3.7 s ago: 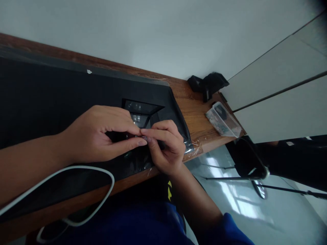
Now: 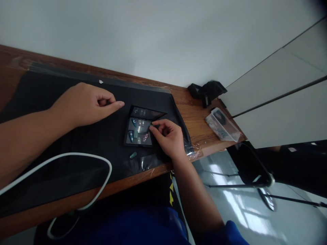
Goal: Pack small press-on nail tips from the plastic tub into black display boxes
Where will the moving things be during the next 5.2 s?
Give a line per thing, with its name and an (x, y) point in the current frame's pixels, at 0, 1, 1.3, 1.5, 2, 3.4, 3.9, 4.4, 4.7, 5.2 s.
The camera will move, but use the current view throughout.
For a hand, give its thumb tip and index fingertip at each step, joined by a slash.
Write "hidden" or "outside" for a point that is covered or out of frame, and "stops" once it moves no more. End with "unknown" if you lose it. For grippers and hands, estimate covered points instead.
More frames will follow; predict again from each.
pink glittery nail tip: hidden hidden hidden hidden hidden hidden hidden (217, 121) (185, 131) (164, 131)
right hand: (150, 127)/(149, 126) (158, 123)/(151, 123) (155, 122)/(151, 122) (151, 125)/(147, 127) (150, 123)/(147, 120) (216, 128)/(214, 127) (218, 123)/(218, 125) (223, 115)/(218, 118) (190, 124)/(187, 129) (164, 133)/(164, 134)

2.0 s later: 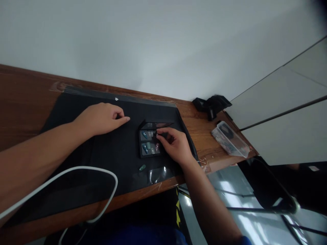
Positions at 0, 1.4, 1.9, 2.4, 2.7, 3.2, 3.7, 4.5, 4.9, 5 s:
pink glittery nail tip: hidden hidden hidden (223, 137) (192, 146) (171, 145) (168, 147) (169, 147) (169, 147) (167, 145)
right hand: (158, 136)/(155, 133) (223, 141)/(221, 140) (225, 137)/(224, 138) (228, 131)/(223, 134) (196, 139)/(193, 143) (171, 147)/(171, 147) (169, 145)/(168, 148) (170, 149)/(168, 142) (171, 146)/(171, 148) (171, 145)/(169, 146)

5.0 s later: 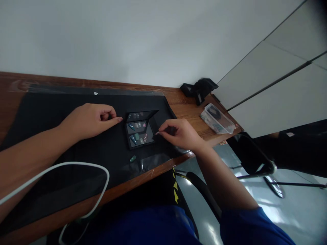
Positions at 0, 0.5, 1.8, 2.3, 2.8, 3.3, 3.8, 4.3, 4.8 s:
pink glittery nail tip: (157, 133) (148, 137) (151, 137) (151, 137) (151, 137) (151, 137) (151, 137) (151, 137) hidden
green nail tip: (133, 159) (133, 159) (132, 159) (129, 160) (156, 120) (149, 125) stops
left hand: (121, 119)/(111, 123) (122, 120)/(113, 123) (122, 120)/(112, 123) (121, 120)/(113, 123) (121, 120)/(114, 123) (121, 121)/(115, 123) (121, 122)/(115, 124) (120, 123)/(115, 123) (118, 124)/(96, 124)
right hand: (160, 133)/(159, 134) (153, 138)/(152, 139) (131, 162)/(131, 155) (131, 161)/(132, 160) (155, 122)/(157, 123) (154, 123)/(147, 126) (156, 127)/(147, 127) (156, 127)/(143, 126) (152, 131)/(148, 129)

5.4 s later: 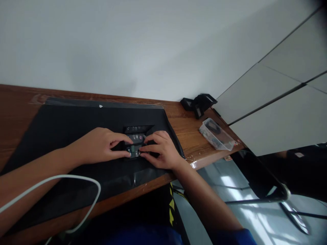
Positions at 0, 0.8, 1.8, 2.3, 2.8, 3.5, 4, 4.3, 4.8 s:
right hand: (140, 155)/(139, 151) (147, 146)/(146, 146) (147, 148)/(143, 147) (137, 164)/(135, 155) (131, 163)/(132, 158) (130, 163)/(130, 157) (137, 147)/(136, 144) (130, 146)/(131, 146) (131, 157)/(132, 151)

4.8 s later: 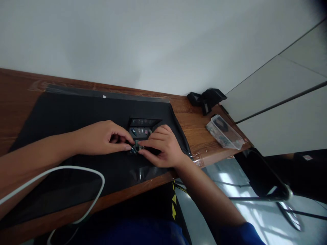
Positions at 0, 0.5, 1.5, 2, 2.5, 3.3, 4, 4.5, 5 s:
left hand: (131, 148)/(132, 147) (134, 155)/(131, 146) (137, 148)/(138, 135) (134, 140)/(129, 137) (136, 139)/(127, 140) (139, 146)/(141, 137) (139, 145)/(141, 137) (138, 143)/(139, 129) (137, 142)/(138, 130)
right hand: (137, 151)/(137, 146) (137, 152)/(141, 148) (143, 148)/(144, 149) (148, 143)/(148, 143) (148, 144)/(149, 146) (145, 148)/(146, 147) (145, 145)/(146, 143) (144, 147)/(143, 143) (147, 144)/(146, 143)

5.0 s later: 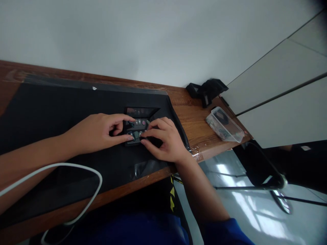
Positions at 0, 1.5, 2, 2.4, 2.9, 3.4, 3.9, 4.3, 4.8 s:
left hand: (132, 137)/(133, 125) (127, 120)/(128, 106) (126, 116)/(125, 111) (125, 116)/(126, 111) (126, 118)/(127, 112) (122, 127)/(131, 116) (131, 142)/(134, 113) (130, 143)/(135, 114) (127, 150)/(135, 115)
right hand: (142, 139)/(142, 138) (151, 133)/(168, 102) (144, 138)/(153, 119) (140, 138)/(141, 121) (149, 129)/(151, 117) (151, 131)/(143, 125) (143, 143)/(146, 112) (142, 144)/(146, 112) (142, 150)/(145, 114)

